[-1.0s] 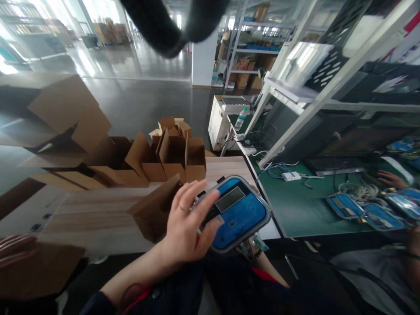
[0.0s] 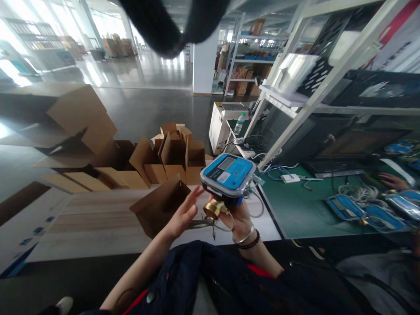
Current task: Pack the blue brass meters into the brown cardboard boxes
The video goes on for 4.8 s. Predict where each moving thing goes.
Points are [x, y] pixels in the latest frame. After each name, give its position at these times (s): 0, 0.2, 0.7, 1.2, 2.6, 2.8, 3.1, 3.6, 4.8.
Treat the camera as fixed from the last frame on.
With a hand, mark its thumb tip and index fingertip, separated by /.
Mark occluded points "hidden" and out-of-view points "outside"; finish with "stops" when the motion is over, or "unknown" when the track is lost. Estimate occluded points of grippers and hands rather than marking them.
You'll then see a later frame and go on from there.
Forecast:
blue meter with brass fitting and cable: [228, 178] [225, 175] [235, 196] [202, 185] hidden [148, 211] [158, 218] [166, 222] hidden
small brown cardboard box: [161, 207] [161, 207] [161, 207] [156, 210] hidden [158, 234] [163, 214] [163, 214] [169, 216]
left hand: [198, 210]/[200, 189] [218, 236]/[222, 220] [194, 203]/[198, 195] [170, 186]/[179, 188] unknown
right hand: [230, 189]/[216, 190] [227, 184]/[218, 187] [232, 187]/[212, 195] [214, 181]/[207, 187] unknown

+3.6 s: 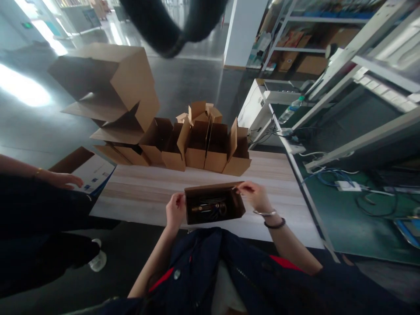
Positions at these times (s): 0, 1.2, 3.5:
small brown cardboard box: [214, 203] [219, 204] [140, 202]
left hand: [182, 197]/[184, 195] [207, 214]/[213, 201] [229, 215]/[219, 193]
right hand: [236, 192]/[232, 187] [227, 224]/[215, 198] unknown

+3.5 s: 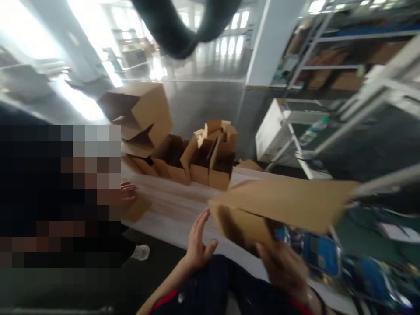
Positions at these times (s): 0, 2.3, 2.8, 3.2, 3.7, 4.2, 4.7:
blue meter with brass fitting and cable: hidden [281, 280] [274, 271] [280, 215] [286, 207] [256, 209] [245, 193]
left hand: [214, 237]/[207, 212] outside/[333, 312] outside/[309, 288] [222, 219]/[228, 210] [221, 234]/[219, 234] [216, 225]/[218, 231] [187, 209]/[175, 200]

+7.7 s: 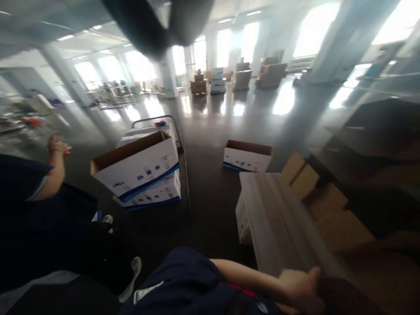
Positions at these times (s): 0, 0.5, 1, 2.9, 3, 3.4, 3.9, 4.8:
small brown cardboard box: [338, 293] outside outside [321, 306] outside outside outside [274, 202]
left hand: [323, 308]/[319, 271] [315, 283]/[313, 263] [316, 280]/[312, 268] outside outside outside [290, 290]/[302, 288] [299, 218]/[301, 205]

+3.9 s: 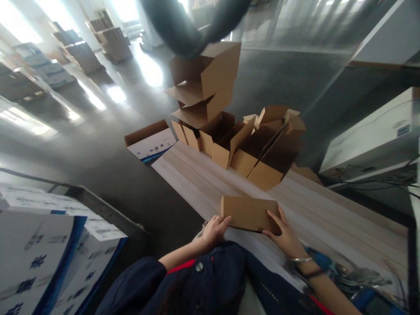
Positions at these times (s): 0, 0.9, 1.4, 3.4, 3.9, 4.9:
small brown cardboard box: [251, 214] [182, 180] hidden [137, 227] [153, 229] [166, 212]
small brown cardboard box: [276, 159] [276, 159] [282, 151] hidden hidden hidden
left hand: [226, 227]/[229, 217] [202, 177]/[199, 166] [289, 174]/[294, 166] [159, 249]/[161, 243] [156, 242]/[155, 247] [163, 220]/[163, 221]
right hand: [262, 228]/[267, 212] [267, 218]/[270, 203] outside unknown

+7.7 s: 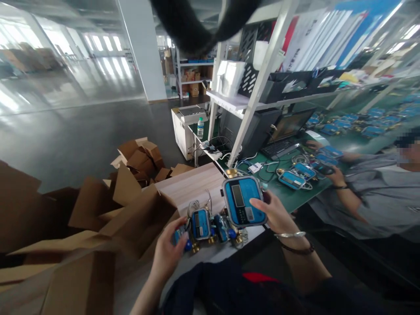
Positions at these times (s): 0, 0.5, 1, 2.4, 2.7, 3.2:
small brown cardboard box: [146, 223] [146, 223] [146, 223] [146, 223] [146, 223] [139, 232]
blue meter with brass fitting and cable: [244, 200] [187, 280] [158, 224] [167, 209] [169, 208] [164, 234]
left hand: [184, 234]/[183, 219] outside/[174, 258] [109, 279]/[133, 240] [101, 268]/[138, 260] [115, 270]/[148, 256] [116, 254]/[120, 249]

